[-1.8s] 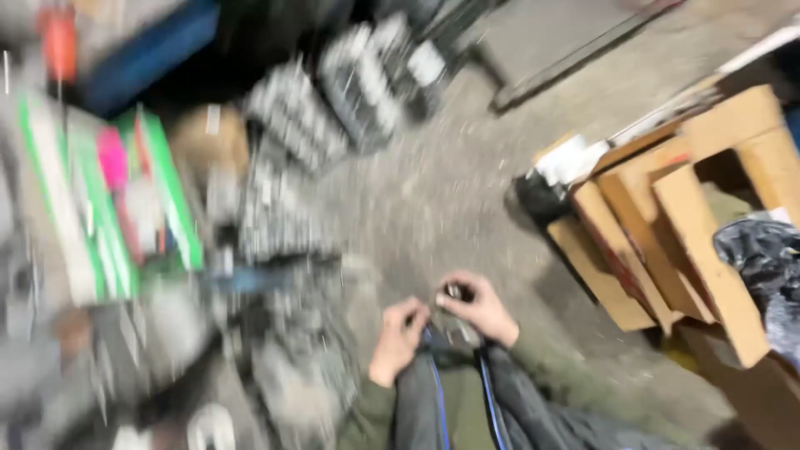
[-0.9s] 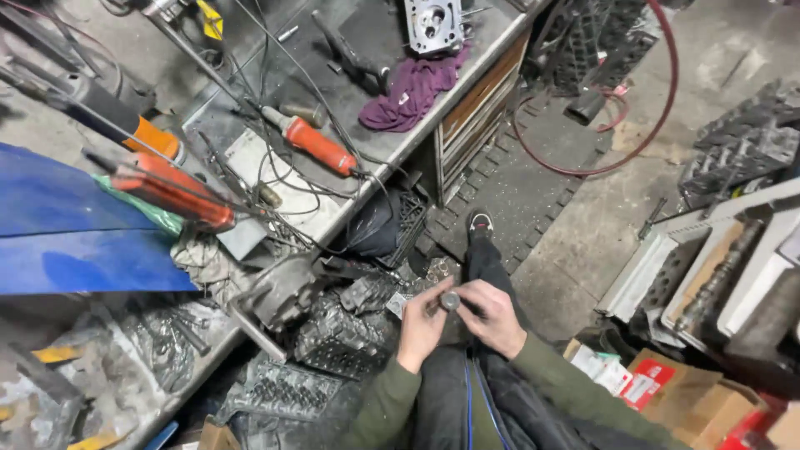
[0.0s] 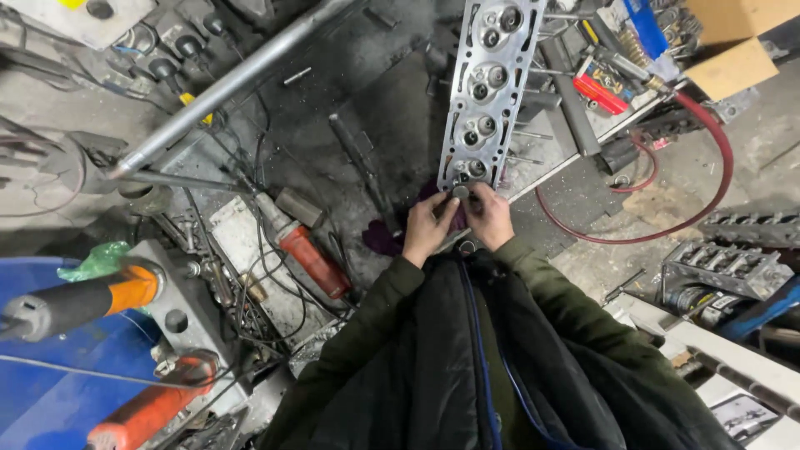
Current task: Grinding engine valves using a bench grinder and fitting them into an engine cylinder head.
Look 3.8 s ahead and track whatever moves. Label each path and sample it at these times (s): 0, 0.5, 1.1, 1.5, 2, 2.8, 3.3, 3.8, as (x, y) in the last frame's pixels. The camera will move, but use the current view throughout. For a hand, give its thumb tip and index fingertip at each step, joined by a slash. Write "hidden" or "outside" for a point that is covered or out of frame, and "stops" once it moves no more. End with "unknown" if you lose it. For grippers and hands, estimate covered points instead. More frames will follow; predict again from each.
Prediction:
steel engine valve: (461, 191) (461, 190) (459, 183) (466, 130) (493, 39) (496, 34) (490, 34) (505, 52)
aluminium cylinder head: (489, 85) (489, 85) (489, 85) (489, 85) (489, 85) (489, 85) (485, 103) (491, 100)
left hand: (458, 198)/(449, 190) (459, 196)/(452, 191) (454, 190)/(448, 183) (464, 149)/(458, 132) (486, 55)/(457, 32) (488, 57)/(460, 32) (496, 32)/(471, 17) (500, 53)/(463, 34)
right hand: (466, 199)/(466, 187) (469, 200)/(472, 193) (460, 198)/(463, 192) (476, 156)/(474, 145) (487, 56)/(491, 41) (491, 54)/(494, 36) outside (548, 16)/outside

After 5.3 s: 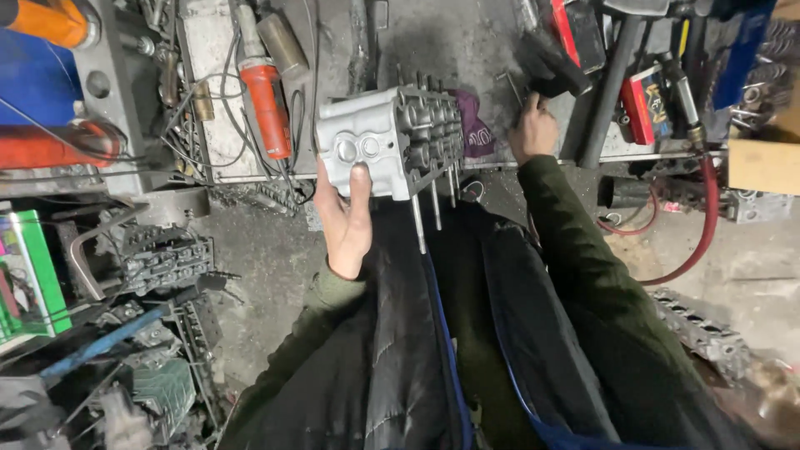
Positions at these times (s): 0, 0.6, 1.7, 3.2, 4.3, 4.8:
aluminium cylinder head: (390, 140) (396, 131) (373, 141) (377, 139) (381, 135) (382, 135)
thin metal depth gauge: (512, 91) (508, 103) (452, 131) (451, 129) stops
left hand: (363, 167)/(343, 135) (371, 159)/(348, 128) (363, 169)/(328, 124) (372, 171)/(336, 122) (374, 167)/(335, 117) (373, 166)/(334, 112)
right hand: (517, 123)/(536, 89) (511, 127)/(516, 113) (457, 115)/(461, 129) (453, 113)/(463, 122) (453, 111)/(468, 117) (455, 113)/(470, 121)

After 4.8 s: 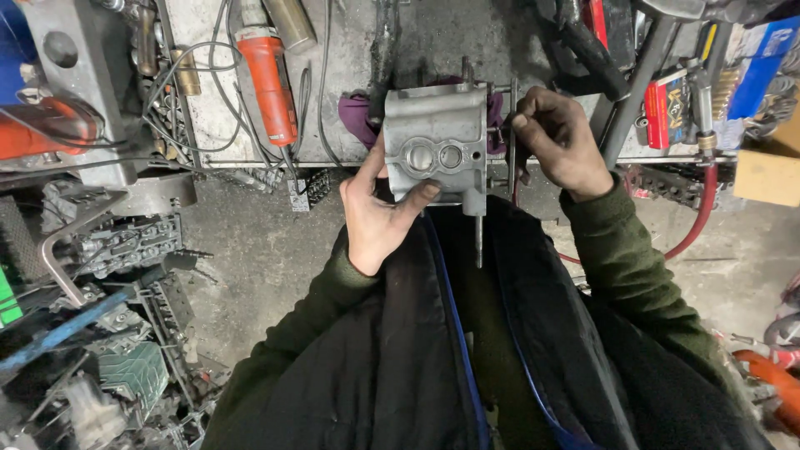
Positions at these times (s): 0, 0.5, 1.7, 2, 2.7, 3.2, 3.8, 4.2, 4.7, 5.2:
steel engine valve: hidden hidden (370, 81) (313, 112) (353, 217) (250, 297) outside outside outside outside
aluminium cylinder head: (436, 143) (465, 133) (537, 104) (560, 87) (605, 27) (583, 42) hidden hidden hidden hidden
thin metal depth gauge: (512, 134) (542, 58) hidden hidden hidden hidden hidden hidden hidden hidden
left hand: (434, 182)/(392, 120) (471, 167)/(410, 88) (332, 82)/(344, 75) (315, 133)/(317, 102) (351, 209)/(356, 212) (243, 295)/(247, 282) outside outside outside outside
right hand: (515, 121)/(532, 131) (562, 126)/(558, 91) (606, 156)/(613, 100) (640, 135)/(728, 51) outside (651, 58)/(656, 62) outside/(168, 444) outside outside outside

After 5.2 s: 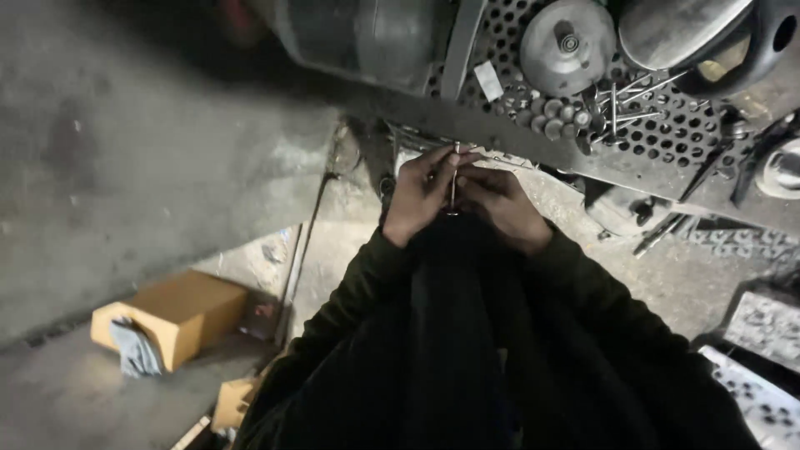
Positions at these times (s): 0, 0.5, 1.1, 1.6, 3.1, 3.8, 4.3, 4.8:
steel engine valve: (455, 180) (434, 137) stops
left hand: (456, 156)/(468, 144) (439, 110)/(452, 113) (444, 110)/(456, 114) (442, 104)/(452, 104) (444, 107)/(452, 105) (443, 104)/(456, 107) (444, 104)/(454, 104) (441, 99)/(451, 102)
right hand: (461, 179)/(447, 176) (442, 147)/(433, 139) (443, 147)/(437, 137) (442, 145)/(440, 136) (438, 137)/(436, 129) (450, 146)/(443, 133) (447, 139)/(441, 127) (443, 133)/(438, 126)

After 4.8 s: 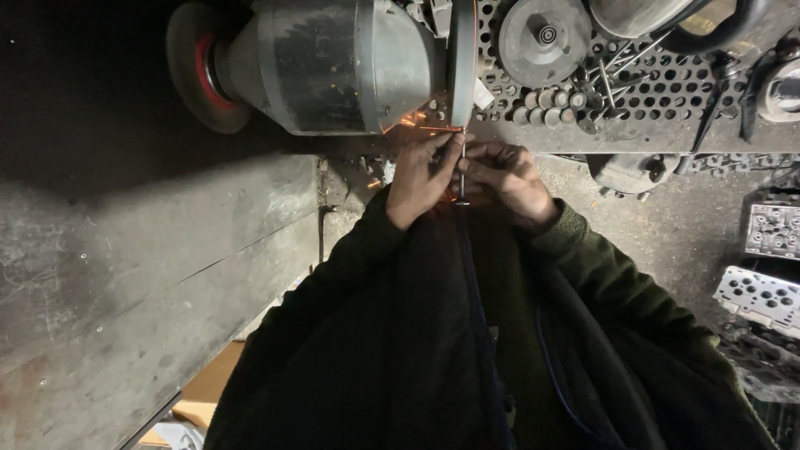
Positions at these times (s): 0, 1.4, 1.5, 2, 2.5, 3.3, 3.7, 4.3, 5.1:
steel engine valve: (462, 167) (462, 166) (463, 169) (465, 159) (458, 156) (458, 162) (455, 161) (459, 155) (468, 185)
left hand: (464, 137)/(470, 135) (464, 138)/(472, 134) (464, 145)/(473, 138) (464, 152)/(469, 141) (460, 148)/(464, 138) (457, 156)/(463, 146) (456, 150)/(465, 136) (462, 146)/(466, 136) (469, 178)/(473, 160)
right hand: (467, 165)/(460, 159) (473, 172)/(463, 158) (476, 180)/(465, 161) (460, 167)/(467, 154) (458, 157)/(463, 149) (459, 167)/(459, 159) (456, 176)/(452, 162) (456, 162)/(461, 157) (470, 196)/(463, 185)

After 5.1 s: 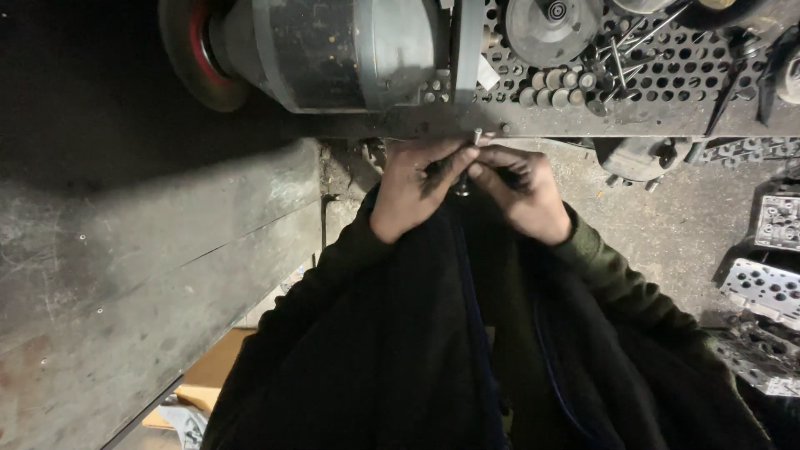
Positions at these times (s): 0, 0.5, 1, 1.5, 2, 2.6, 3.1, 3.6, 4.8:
steel engine valve: (470, 162) (510, 183) (550, 150) (586, 121) (617, 95) stops
steel engine valve: hidden hidden hidden hidden (723, 58) (460, 160) (461, 148) stops
left hand: (471, 155)/(476, 136) (489, 165)/(491, 148) (564, 190)/(558, 191) (576, 183)/(569, 178) (551, 187)/(550, 179) (461, 136)/(472, 126) (462, 122)/(470, 116) stops
right hand: (472, 175)/(465, 164) (501, 192)/(517, 177) (678, 112)/(676, 120) (653, 90)/(667, 77) (708, 61)/(714, 47) (468, 164)/(454, 160) (470, 157)/(457, 148) (467, 151)/(459, 138) (464, 150)/(468, 143)

